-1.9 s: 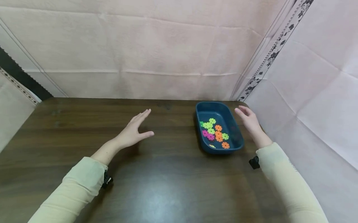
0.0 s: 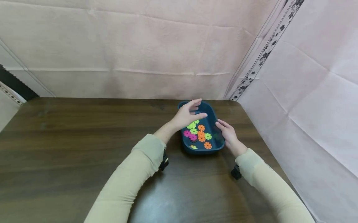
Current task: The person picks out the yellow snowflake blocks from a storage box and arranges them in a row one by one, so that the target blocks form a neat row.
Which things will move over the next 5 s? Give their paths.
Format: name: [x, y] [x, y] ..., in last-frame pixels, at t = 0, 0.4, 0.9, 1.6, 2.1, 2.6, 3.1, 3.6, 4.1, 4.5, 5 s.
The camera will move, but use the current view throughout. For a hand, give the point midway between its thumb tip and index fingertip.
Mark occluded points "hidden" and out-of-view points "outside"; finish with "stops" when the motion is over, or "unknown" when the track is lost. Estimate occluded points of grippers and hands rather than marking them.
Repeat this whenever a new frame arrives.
yellow snowflake block: [208, 136] [208, 136] [208, 136] [209, 134] [207, 135] [209, 126] [201, 116] [181, 113] [164, 119] [159, 128] [157, 130]
left hand: [202, 107] [207, 114] [209, 124] [208, 136] [207, 136] [208, 125] [198, 114] [179, 111] [162, 117] [157, 125] [155, 128]

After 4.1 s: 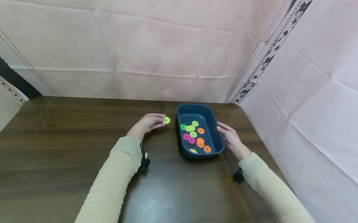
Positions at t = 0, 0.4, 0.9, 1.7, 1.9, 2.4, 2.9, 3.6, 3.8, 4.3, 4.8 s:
yellow snowflake block: [167, 120] [161, 129] [159, 132] [155, 132] stops
yellow snowflake block: [188, 128] [188, 128] [188, 128] [188, 128] [188, 128] [188, 128] [190, 128] [193, 129] [194, 129] [199, 122] [195, 114]
left hand: [164, 118] [158, 126] [156, 129] [168, 115] [180, 112] [193, 114] [191, 125] [192, 128] [192, 126] [197, 119] [192, 111]

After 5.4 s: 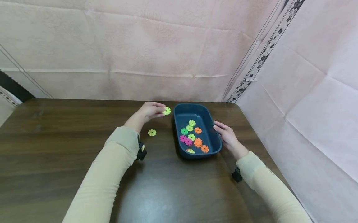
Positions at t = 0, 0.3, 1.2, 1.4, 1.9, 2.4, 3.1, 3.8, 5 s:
yellow snowflake block: [167, 111] [153, 117] [142, 133] stops
left hand: [164, 108] [151, 115] [139, 131] [139, 131] [143, 122] [184, 109] [199, 126] [193, 138] [198, 135]

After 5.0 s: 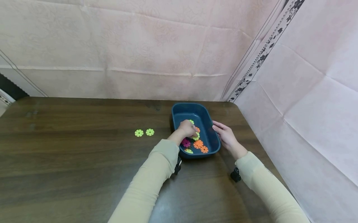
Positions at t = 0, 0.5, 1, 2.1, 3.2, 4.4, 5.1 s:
yellow snowflake block: [196, 136] [197, 130] [182, 118] [134, 124] [129, 133] stops
left hand: [197, 135] [197, 128] [181, 116] [131, 121] [129, 126] [193, 114] [188, 125]

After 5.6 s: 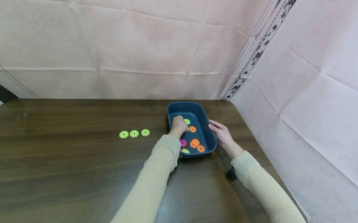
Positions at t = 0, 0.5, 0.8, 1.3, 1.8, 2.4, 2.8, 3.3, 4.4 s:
yellow snowflake block: [186, 128] [187, 126] [190, 121] [176, 111] [149, 106] [122, 119] [112, 131] [113, 134] [113, 137]
left hand: [184, 126] [185, 124] [190, 119] [175, 108] [147, 104] [120, 116] [110, 129] [110, 131] [175, 101]

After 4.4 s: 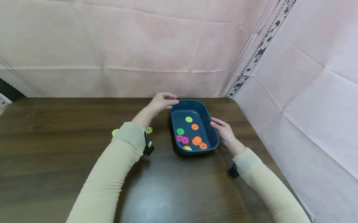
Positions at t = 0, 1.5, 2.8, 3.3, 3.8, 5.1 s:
yellow snowflake block: [189, 120] [190, 122] [192, 114] [183, 106] [158, 105] [105, 129]
left hand: [176, 99] [190, 120] [191, 111] [181, 104] [156, 103] [104, 127]

